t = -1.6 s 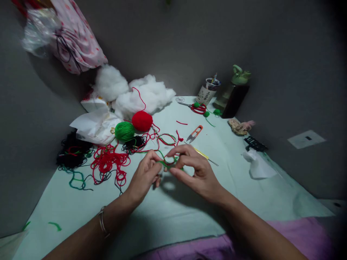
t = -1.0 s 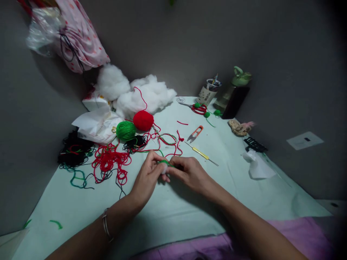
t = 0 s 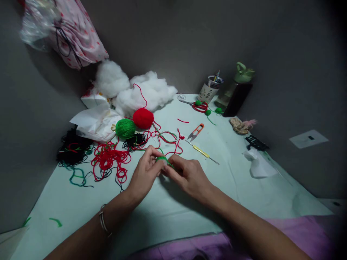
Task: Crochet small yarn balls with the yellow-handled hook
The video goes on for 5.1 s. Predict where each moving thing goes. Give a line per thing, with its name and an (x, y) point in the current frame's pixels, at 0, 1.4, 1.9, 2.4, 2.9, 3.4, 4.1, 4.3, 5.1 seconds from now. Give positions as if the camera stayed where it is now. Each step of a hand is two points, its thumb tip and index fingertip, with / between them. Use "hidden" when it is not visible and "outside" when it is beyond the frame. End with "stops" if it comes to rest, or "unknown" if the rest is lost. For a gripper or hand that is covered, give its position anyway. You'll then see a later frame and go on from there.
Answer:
small green crocheted ball: (162, 161) (164, 160) (166, 157) (168, 159) (164, 161) (166, 159) (167, 164) (166, 163) (170, 165)
left hand: (166, 160)/(162, 159) (173, 163)/(168, 157) (170, 159)/(169, 153) (173, 161)/(170, 153) (169, 162)/(166, 156) (169, 160)/(166, 157) (174, 167)/(168, 165) (171, 164)/(168, 160) (176, 163)/(172, 164)
right hand: (166, 167)/(174, 177) (168, 162)/(171, 165) (170, 159)/(178, 172) (169, 164)/(181, 169) (168, 167)/(173, 175) (170, 165)/(179, 172) (170, 165)/(176, 174) (167, 169)/(173, 174) (171, 161)/(176, 169)

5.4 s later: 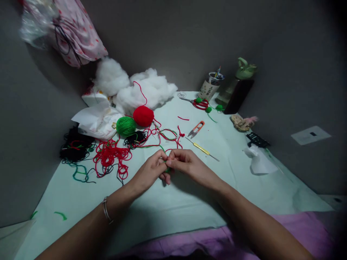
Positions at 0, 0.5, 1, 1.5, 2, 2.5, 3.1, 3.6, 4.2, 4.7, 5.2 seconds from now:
small green crocheted ball: (168, 168) (167, 161) (166, 160) (168, 173) (165, 164) (167, 160) (171, 167) (169, 170) (176, 175) (180, 172) (181, 179)
left hand: (175, 161)/(169, 164) (170, 159)/(166, 159) (173, 161)/(168, 160) (171, 167)/(169, 166) (169, 159)/(168, 160) (167, 164)/(172, 155) (172, 168)/(175, 166) (175, 175)/(171, 173) (177, 163)/(174, 172) (176, 164)/(174, 169) (180, 176)/(182, 169)
right hand: (165, 161)/(173, 168) (168, 163)/(174, 169) (169, 160)/(176, 168) (168, 162)/(174, 171) (163, 171)/(162, 163) (166, 158)/(172, 161) (177, 160)/(181, 171) (173, 155)/(179, 165) (174, 160)/(180, 170) (173, 158)/(177, 167) (171, 166)/(170, 172)

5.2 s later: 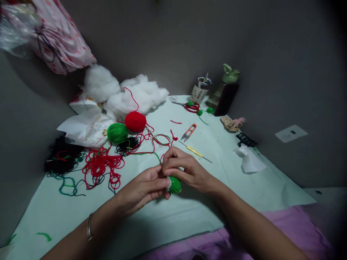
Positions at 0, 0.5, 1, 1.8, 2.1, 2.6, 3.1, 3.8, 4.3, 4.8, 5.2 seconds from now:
small green crocheted ball: (174, 185) (179, 207) (164, 181) (148, 156) (153, 158) (151, 162) (154, 160) (155, 160) (154, 162) (153, 158) (153, 158)
yellow-handled crochet hook: (194, 151) (194, 151) (190, 161) (182, 185) (184, 188) (182, 187) (184, 183) (187, 180) (177, 194) (188, 222) (187, 186)
left hand: (173, 182)/(176, 174) (184, 210)/(196, 210) (168, 178)/(176, 185) (151, 157)/(154, 150) (156, 159)/(159, 151) (153, 162)/(158, 158) (155, 162)/(157, 154) (156, 160)/(156, 155) (156, 161)/(159, 159) (156, 158)/(153, 153) (156, 158)/(152, 155)
right hand: (164, 172)/(163, 178) (167, 198)/(167, 202) (175, 155)/(169, 153) (173, 157)/(173, 174) (162, 172)/(164, 181) (162, 170)/(160, 178) (164, 169)/(162, 177) (166, 163)/(166, 171) (161, 174)/(164, 184) (162, 218)/(158, 228) (165, 166)/(164, 175)

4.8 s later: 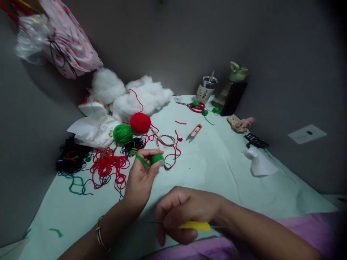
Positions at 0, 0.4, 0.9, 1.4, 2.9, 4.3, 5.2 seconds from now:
small green crocheted ball: (157, 159) (157, 159) (160, 162) (159, 164) (157, 158) (162, 168) (161, 167)
yellow-handled crochet hook: (194, 226) (192, 189) (191, 189) (186, 204) (203, 151) stops
short green yarn scrap: hidden hidden hidden hidden (183, 164) (176, 158) (176, 158)
left hand: (160, 159)/(158, 154) (160, 160)/(157, 156) (161, 163)/(159, 159) (162, 162)/(159, 159) (160, 159)/(157, 152) (168, 168)/(159, 165) (166, 166)/(161, 163)
right hand: (167, 220)/(163, 231) (169, 167)/(169, 177) (168, 167)/(168, 177) (161, 181)/(163, 189) (189, 159)/(191, 165) (166, 177)/(170, 188) (164, 175)/(168, 185)

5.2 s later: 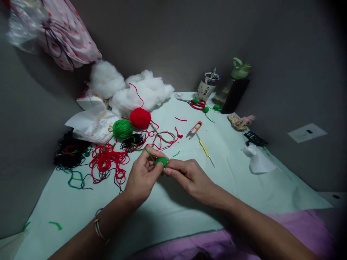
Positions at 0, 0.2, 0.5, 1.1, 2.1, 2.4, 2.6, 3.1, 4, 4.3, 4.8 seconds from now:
small green crocheted ball: (162, 162) (163, 161) (165, 158) (166, 161) (165, 166) (164, 165) (165, 168) (167, 165) (168, 166) (169, 169) (169, 171)
left hand: (166, 162)/(162, 159) (166, 164)/(164, 158) (167, 159)/(167, 154) (165, 158)/(164, 157) (173, 166)/(164, 163) (168, 164)/(162, 165) (168, 160)/(161, 160) (171, 169)/(175, 164) (170, 169)/(172, 165) (172, 172)/(177, 169) (172, 163)/(167, 162)
right hand: (165, 170)/(168, 181) (164, 163)/(178, 176) (166, 160)/(177, 173) (166, 163)/(173, 176) (165, 173)/(169, 182) (166, 171)/(172, 178) (168, 165)/(174, 177) (173, 155)/(179, 164) (174, 156)/(183, 165) (174, 158)/(183, 166) (171, 160)/(176, 170)

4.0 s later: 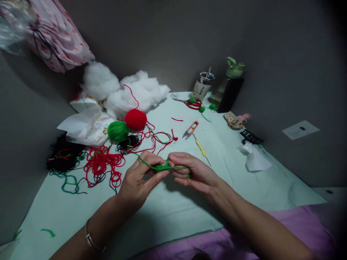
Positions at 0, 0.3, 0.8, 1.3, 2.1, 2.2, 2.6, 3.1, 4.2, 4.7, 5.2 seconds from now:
small green crocheted ball: (162, 167) (164, 171) (164, 172) (161, 175) (157, 161) (159, 163) (154, 159) (155, 163) (158, 184) (152, 166) (156, 157)
left hand: (165, 170)/(167, 166) (168, 173)/(172, 170) (166, 164)/(162, 163) (170, 171)/(163, 174) (162, 161)/(157, 157) (164, 163)/(158, 161) (156, 161)/(157, 150) (158, 162)/(159, 156) (165, 191)/(161, 196) (159, 166)/(156, 165) (159, 160)/(157, 150)
right hand: (168, 157)/(178, 166) (168, 159)/(177, 167) (165, 161)/(171, 171) (159, 171)/(164, 182) (162, 165)/(165, 171) (164, 167)/(169, 174) (160, 162)/(163, 166) (159, 166)/(164, 173) (151, 205)/(139, 174) (167, 167)/(174, 179) (158, 166)/(164, 178)

